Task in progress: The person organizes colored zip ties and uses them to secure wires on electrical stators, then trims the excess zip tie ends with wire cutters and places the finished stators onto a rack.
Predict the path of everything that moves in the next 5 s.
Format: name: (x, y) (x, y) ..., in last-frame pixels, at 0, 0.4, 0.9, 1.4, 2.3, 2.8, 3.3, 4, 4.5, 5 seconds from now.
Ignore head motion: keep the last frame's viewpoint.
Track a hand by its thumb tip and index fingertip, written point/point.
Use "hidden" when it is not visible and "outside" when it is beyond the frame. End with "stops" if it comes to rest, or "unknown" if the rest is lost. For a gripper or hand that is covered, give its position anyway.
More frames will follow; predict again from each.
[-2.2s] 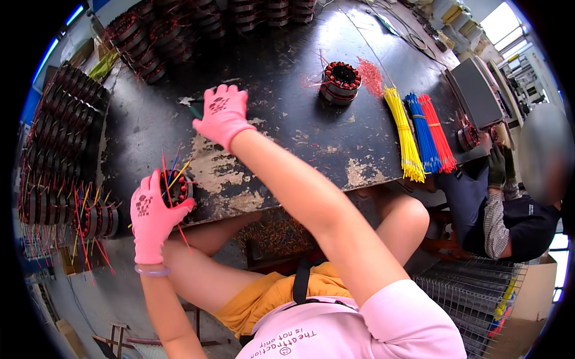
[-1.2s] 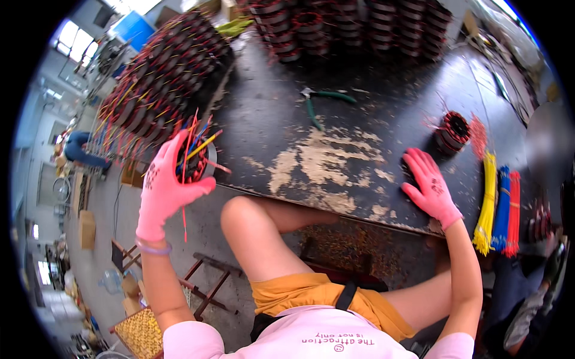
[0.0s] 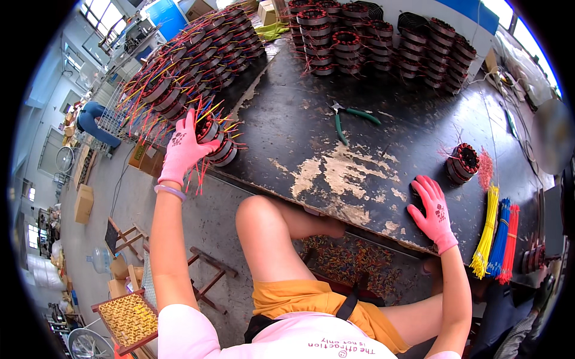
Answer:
stator with red copper windings: (464, 161) (467, 161) (437, 166) (390, 197) (387, 207) (416, 218) (416, 218) (416, 218) (416, 218) hidden
yellow wire: hidden hidden hidden hidden (496, 265) (349, 201) (370, 196) (372, 200) stops
left hand: (216, 145)/(189, 108) (214, 136)/(189, 103) (266, 163)/(265, 132) (392, 214)/(398, 198) (370, 223)/(387, 210) (385, 255)/(400, 250) (386, 204)/(392, 198) (395, 208)/(401, 201) (391, 213)/(398, 208) (401, 222)/(403, 213)
right hand: (412, 208)/(415, 181) (466, 171)/(479, 152) (429, 193)/(438, 181) (474, 236)/(484, 236) (492, 301)/(491, 300) (402, 265)/(408, 257) (396, 230)/(400, 228) (395, 205)/(390, 204) (411, 227)/(412, 221) (413, 217)/(411, 213)

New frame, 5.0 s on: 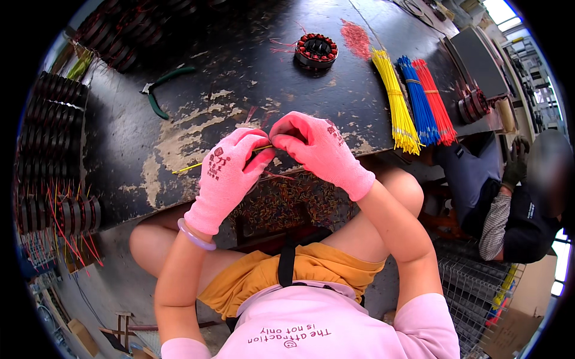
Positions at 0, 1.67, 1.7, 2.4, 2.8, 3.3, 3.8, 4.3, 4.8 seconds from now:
left hand: (269, 155)/(265, 145) (269, 158)/(269, 151) (269, 158)/(269, 150) (270, 160)/(271, 153) stops
right hand: (279, 141)/(275, 137) (282, 152)/(288, 143) (284, 154)/(291, 139) (282, 144)/(284, 161) (286, 161)/(293, 148) (283, 160)/(287, 151) (284, 161)/(287, 153) (283, 150)/(282, 164) (296, 160)/(300, 152)

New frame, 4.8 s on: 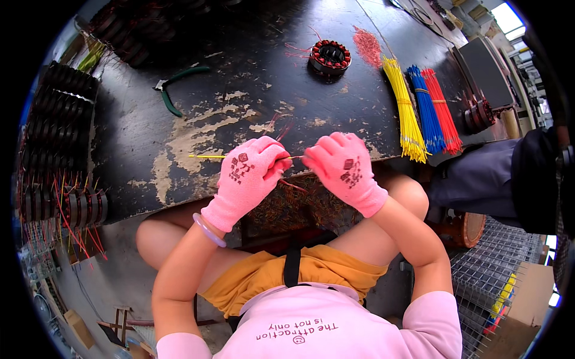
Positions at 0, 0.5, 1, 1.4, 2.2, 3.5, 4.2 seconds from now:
stator with red copper windings: hidden (249, 174) (251, 172) (252, 171) (246, 171) hidden (242, 164)
yellow wire: (238, 157) (234, 171) (241, 167) stops
blue wire: hidden hidden hidden hidden hidden (360, 93) (234, 162)
left hand: (283, 163)/(282, 158) (252, 152)/(253, 137) (277, 148)/(272, 139) (257, 145)/(259, 133) (255, 145)/(257, 132) (329, 168)/(340, 138) (263, 151)/(267, 136)
right hand: (307, 162)/(311, 155) (282, 155)/(284, 146) (310, 151)/(310, 141) (452, 139)/(455, 144) (434, 141)/(437, 140) (408, 186)/(413, 182) (285, 153)/(284, 149)

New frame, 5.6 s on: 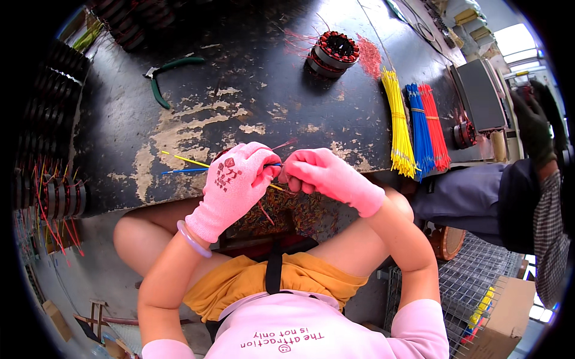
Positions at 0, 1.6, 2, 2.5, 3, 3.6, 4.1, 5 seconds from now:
stator with red copper windings: (228, 168) (228, 168) (228, 168) (228, 168) (228, 168) (217, 170) (226, 169) (241, 171)
red wire: hidden hidden hidden hidden hidden (428, 125) (446, 142) (224, 160)
left hand: (271, 169)/(270, 161) (270, 170)/(271, 161) (269, 169)/(271, 161) (272, 169)/(271, 162) (250, 150)/(260, 132) (238, 148)/(247, 129) (242, 149)/(250, 129) (248, 144)/(253, 122)
right hand: (288, 170)/(284, 167) (282, 169)/(279, 175) (284, 166)/(282, 165) (302, 161)/(313, 160) (285, 156)/(292, 160) (439, 150)/(442, 152) (458, 177)/(457, 181) (265, 146)/(264, 149)

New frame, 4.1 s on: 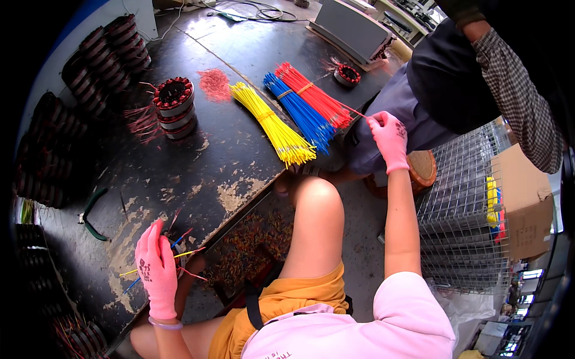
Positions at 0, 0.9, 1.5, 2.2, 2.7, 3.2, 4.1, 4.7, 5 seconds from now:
red wire: (332, 98) (155, 257) (153, 265) (159, 265) (158, 267) (157, 267) (158, 265) stops
left hand: (161, 241)/(156, 223) (158, 237)/(150, 221) (172, 241)/(168, 234) (185, 239)/(180, 234) stops
right hand: (367, 119)/(369, 121) (173, 229)/(179, 227) (181, 229)/(176, 224) (184, 225)/(183, 217) (190, 233)/(192, 234) (188, 229)/(188, 216) (192, 233)/(192, 218) (198, 235)/(197, 237) (192, 230)/(198, 232)

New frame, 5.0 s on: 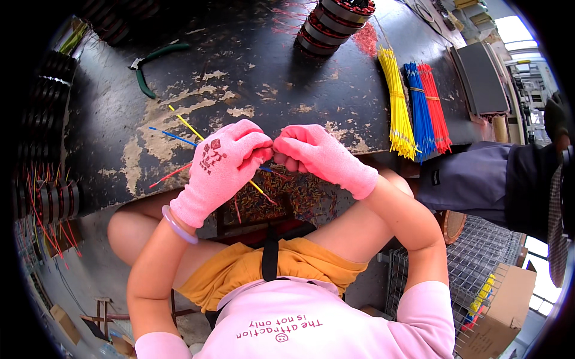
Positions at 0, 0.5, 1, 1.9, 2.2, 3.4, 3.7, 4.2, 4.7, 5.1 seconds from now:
green-handled wire cutters: (146, 66) (146, 66) (146, 66) (146, 66) (146, 66) (275, 132) (265, 129) (266, 132) (264, 117) (266, 132)
stator with red copper windings: hidden hidden hidden (223, 157) (223, 159) (192, 121) (192, 122) stops
red wire: (209, 157) (204, 157) (202, 158) (199, 166) (183, 165) (165, 125) stops
left hand: (261, 153)/(263, 146) (256, 151)/(257, 146) (254, 151)/(256, 144) (223, 163)/(233, 132) (221, 192)/(230, 128) (187, 151)/(194, 95) (185, 151)/(192, 96) (187, 151)/(195, 95) (190, 151)/(192, 96) (199, 152)/(182, 103)
right hand: (279, 146)/(277, 152) (271, 153)/(272, 138) (270, 152)/(275, 147) (259, 140)/(268, 139) (260, 131)/(270, 133) (286, 144)/(270, 156) (271, 141)/(268, 157) (278, 141)/(271, 156) (273, 123)/(269, 143) (272, 141)/(268, 156)

